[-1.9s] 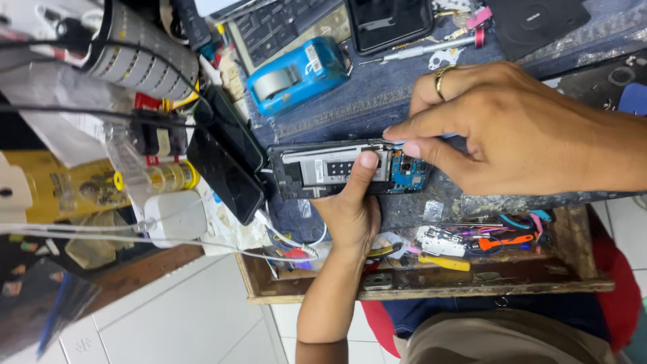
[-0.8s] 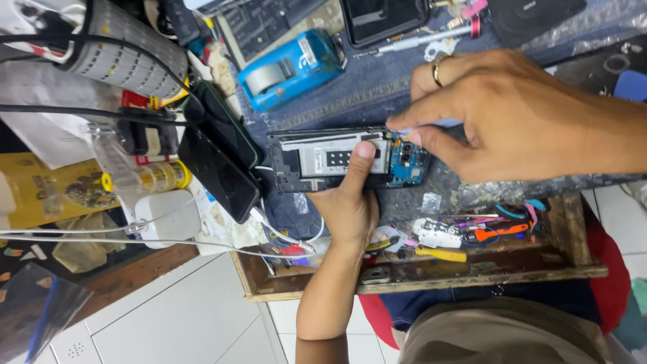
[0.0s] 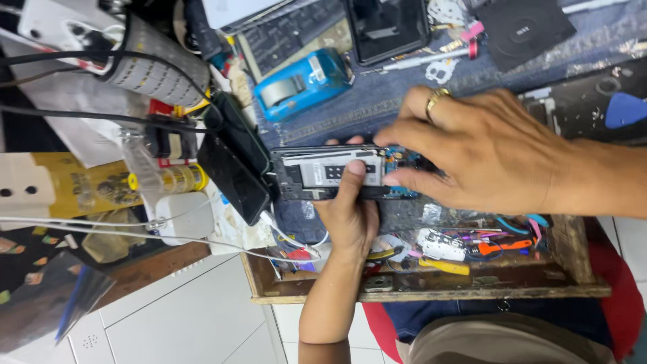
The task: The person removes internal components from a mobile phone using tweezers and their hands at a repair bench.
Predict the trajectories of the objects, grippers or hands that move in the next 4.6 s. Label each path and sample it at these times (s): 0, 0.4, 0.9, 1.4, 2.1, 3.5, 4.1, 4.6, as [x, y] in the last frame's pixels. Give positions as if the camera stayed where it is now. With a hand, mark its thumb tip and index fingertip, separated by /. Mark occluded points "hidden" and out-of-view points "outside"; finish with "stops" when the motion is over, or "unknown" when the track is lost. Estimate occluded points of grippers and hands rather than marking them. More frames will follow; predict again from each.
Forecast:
opened phone with exposed battery and blue circuit board: [346, 173] [341, 171] [348, 157] [350, 158] [341, 167] [344, 175] stops
blue-handled curved tweezers: hidden hidden [415, 111] [416, 106] [408, 146] [422, 151] [422, 147] [399, 149]
left hand: [359, 167]/[333, 144] [358, 156]/[329, 139] [356, 145]/[325, 133] [355, 140]/[332, 130] [335, 151]/[310, 136] [357, 160]/[323, 145] [360, 158]/[318, 140] [358, 155]/[314, 139]
right hand: [401, 171]/[394, 137] [394, 151]/[394, 130] [395, 134]/[388, 121] [392, 132]/[389, 120] [412, 160]/[381, 139] [411, 167]/[406, 145] [404, 167]/[403, 145] [401, 167]/[397, 153]

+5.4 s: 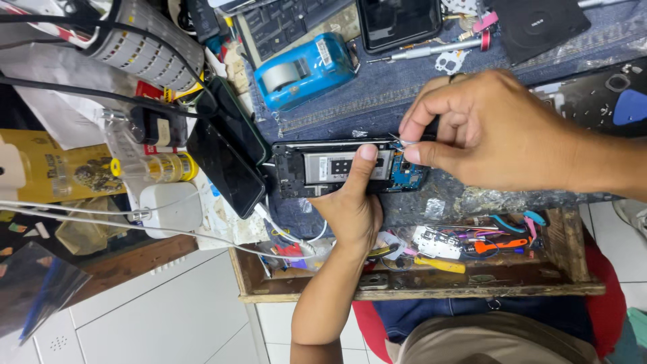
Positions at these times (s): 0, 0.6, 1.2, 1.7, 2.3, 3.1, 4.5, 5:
opened phone with exposed battery and blue circuit board: [349, 168] [347, 159] [352, 160] [360, 167] [351, 155] [353, 157] [354, 171] [352, 167]
blue-handled curved tweezers: [412, 143] [433, 137] [434, 139] [434, 146] [453, 109] [447, 111] [438, 132] [439, 126]
left hand: [371, 146]/[324, 123] [368, 140]/[320, 119] [374, 141]/[330, 121] [374, 144]/[335, 121] [366, 141]/[324, 112] [375, 146]/[330, 116] [373, 163]/[348, 141] [371, 155]/[341, 130]
right hand: [413, 156]/[411, 146] [411, 149]/[410, 131] [418, 150]/[421, 134] [427, 158]/[421, 139] [414, 136]/[406, 122] [416, 136]/[406, 125] [429, 152]/[416, 134] [429, 149]/[409, 126]

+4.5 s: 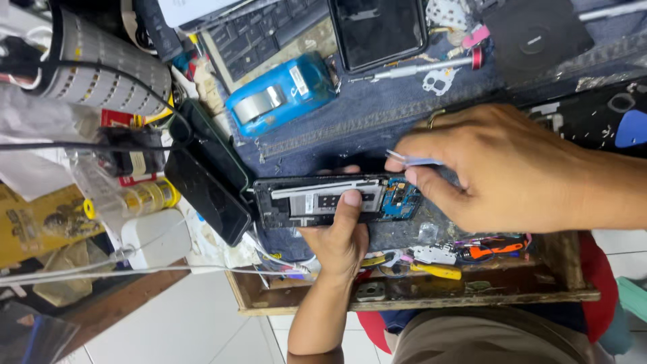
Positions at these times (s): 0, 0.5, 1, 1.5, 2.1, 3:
blue-handled curved tweezers: [421, 161] [421, 157] [398, 159] [405, 203] [437, 156] [432, 160]
left hand: [357, 191]/[329, 168] [354, 186]/[321, 158] [349, 186]/[315, 160] [354, 201]/[327, 178] [359, 191]/[335, 169] [368, 195]/[346, 173]
right hand: [413, 183]/[398, 161] [412, 182]/[390, 157] [395, 200]/[382, 162] [400, 206]/[390, 186] [409, 199]/[394, 172] [413, 210]/[404, 192]

